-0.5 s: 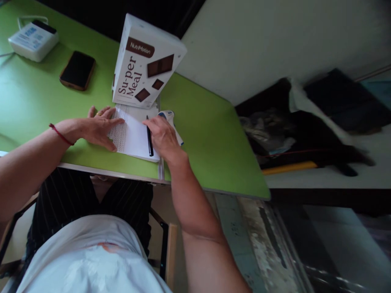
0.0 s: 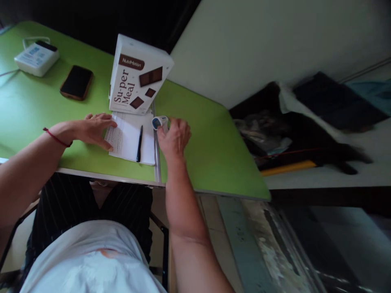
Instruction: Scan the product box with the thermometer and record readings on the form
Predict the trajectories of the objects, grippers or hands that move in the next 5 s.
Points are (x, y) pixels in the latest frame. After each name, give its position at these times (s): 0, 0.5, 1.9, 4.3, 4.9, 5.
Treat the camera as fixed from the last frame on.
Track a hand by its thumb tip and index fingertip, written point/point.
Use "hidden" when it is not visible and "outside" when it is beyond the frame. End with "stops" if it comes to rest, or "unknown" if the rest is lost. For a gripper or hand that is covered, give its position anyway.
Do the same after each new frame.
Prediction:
black pen: (140, 144) (140, 144) (140, 144) (145, 144) (151, 163) (149, 165)
white infrared thermometer: (165, 125) (164, 117) (148, 123) (164, 135) stops
left hand: (111, 148)/(114, 126) (127, 101)/(119, 78) (134, 97)/(127, 95) (118, 126)/(111, 104) (111, 155)/(121, 143) (111, 155)/(121, 143)
right hand: (158, 127)/(163, 123) (155, 123)/(157, 124) (143, 123)/(142, 131) (141, 140)/(136, 130) (137, 151)/(128, 150) (128, 155)/(126, 153)

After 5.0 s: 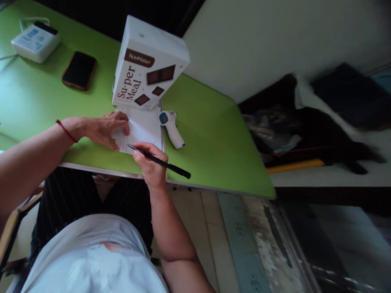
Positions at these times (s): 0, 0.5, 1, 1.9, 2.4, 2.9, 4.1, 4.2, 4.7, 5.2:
black pen: (159, 161) (152, 164) (150, 163) (151, 163) (153, 163) (153, 163) (156, 165) (155, 165) (153, 165) (161, 166)
right hand: (134, 149)/(131, 147) (129, 154)/(129, 157) (127, 153)/(126, 156) (128, 153)/(127, 156) (130, 153)/(129, 156) (130, 153)/(129, 156) (133, 154)/(131, 157) (133, 153)/(131, 157) (132, 154)/(130, 158) (138, 153)/(135, 156)

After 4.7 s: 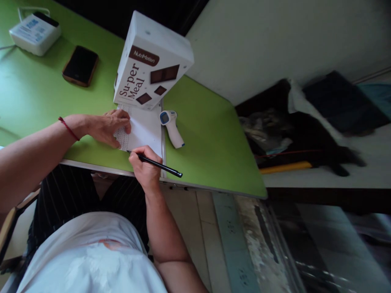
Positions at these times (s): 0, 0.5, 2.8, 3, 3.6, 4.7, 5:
black pen: (155, 164) (163, 165) (134, 134) stops
white infrared thermometer: (172, 129) (172, 129) (171, 97) (170, 98) (156, 104) (158, 105) (156, 108)
white Super Meal box: (151, 68) (151, 68) (159, 48) (158, 47) (162, 48) (165, 44) (165, 42)
left hand: (116, 146)/(126, 134) (116, 147)/(126, 134) (136, 67)/(121, 73) (136, 67)/(123, 73) (139, 68)/(124, 74) (144, 81)/(131, 80) (142, 86)/(130, 77)
right hand: (133, 153)/(131, 156) (140, 152)/(136, 155) (170, 90)/(156, 101) (168, 92)/(156, 103) (150, 96)/(143, 105) (147, 114)/(140, 115) (142, 121)/(140, 125)

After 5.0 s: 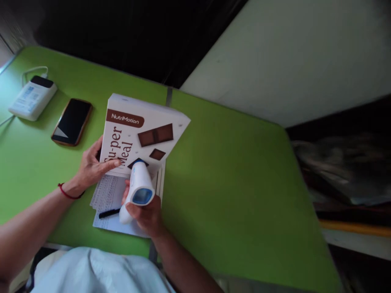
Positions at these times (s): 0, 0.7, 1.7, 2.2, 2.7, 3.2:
left hand: (124, 164)/(117, 142) (122, 157)/(118, 145) stops
right hand: (121, 205)/(126, 196) (120, 202)/(127, 201) (123, 194)/(127, 196) (124, 192)/(129, 194) (124, 196)/(129, 197) (125, 195)/(128, 195)

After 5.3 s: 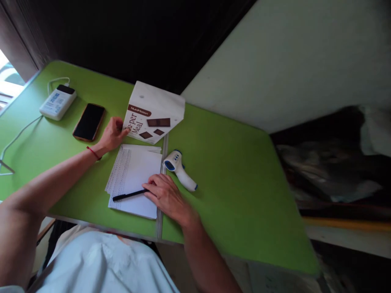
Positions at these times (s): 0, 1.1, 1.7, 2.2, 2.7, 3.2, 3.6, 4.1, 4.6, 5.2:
black pen: (131, 195) (160, 156) (156, 156) (155, 156) (156, 155) stops
left hand: (129, 131)/(125, 125) (131, 148)/(130, 147) stops
right hand: (146, 191)/(145, 189) (143, 151)/(143, 155) (140, 150)/(140, 154) (140, 151)/(139, 154) (141, 150)/(140, 153) (140, 150)/(140, 154) (142, 150)/(141, 153) stops

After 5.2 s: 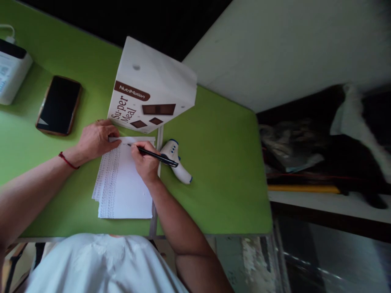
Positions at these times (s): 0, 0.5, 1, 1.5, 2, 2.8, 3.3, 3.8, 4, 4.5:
black pen: (153, 155) (152, 155) (158, 167) (119, 178) stops
white infrared thermometer: (176, 162) (176, 162) (176, 162) (176, 162) (171, 149) (147, 149) stops
left hand: (117, 141)/(116, 139) (117, 141)/(116, 138) (117, 140)/(115, 139) (109, 121)/(99, 108) (127, 119)/(119, 102) (124, 110)/(113, 108) stops
right hand: (134, 144)/(132, 148) (132, 145)/(131, 148) (139, 149)/(135, 148) (138, 165)/(133, 167) (170, 161)/(170, 152) (135, 150)/(133, 156) (132, 149)/(131, 151) stops

